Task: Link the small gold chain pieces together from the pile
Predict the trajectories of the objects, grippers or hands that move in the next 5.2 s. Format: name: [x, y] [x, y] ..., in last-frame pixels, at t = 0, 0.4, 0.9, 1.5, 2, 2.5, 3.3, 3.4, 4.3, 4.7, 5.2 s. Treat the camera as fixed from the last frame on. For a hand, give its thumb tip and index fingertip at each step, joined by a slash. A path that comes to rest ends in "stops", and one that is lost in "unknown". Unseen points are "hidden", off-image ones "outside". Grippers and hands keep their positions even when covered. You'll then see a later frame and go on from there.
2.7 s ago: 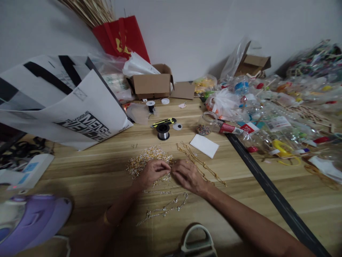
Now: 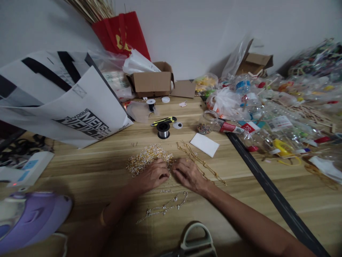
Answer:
thin gold beaded chain: [170, 172] [170, 172] [168, 175] [168, 174] [168, 173] [168, 173] [168, 175] [168, 175] [167, 176] [167, 177] [163, 179]
left hand: [170, 177]/[168, 180] [171, 176]/[167, 180] [167, 172]/[168, 174] [167, 169]/[169, 169] [167, 168]/[169, 168] [168, 169]/[169, 168] [169, 169]/[170, 169] [169, 170]/[170, 170] [168, 170]/[170, 170] [169, 171]/[171, 171] [168, 173]/[169, 171]

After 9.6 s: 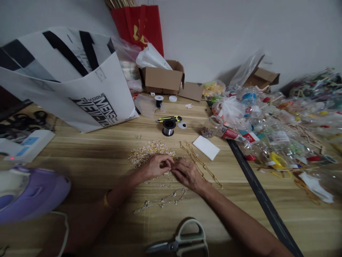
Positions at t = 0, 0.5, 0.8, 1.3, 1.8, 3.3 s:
left hand: [170, 168]/[173, 166] [169, 167]/[169, 169] [172, 174]/[171, 175] [167, 164]/[166, 168] [167, 167]/[166, 169] [171, 168]/[169, 171]

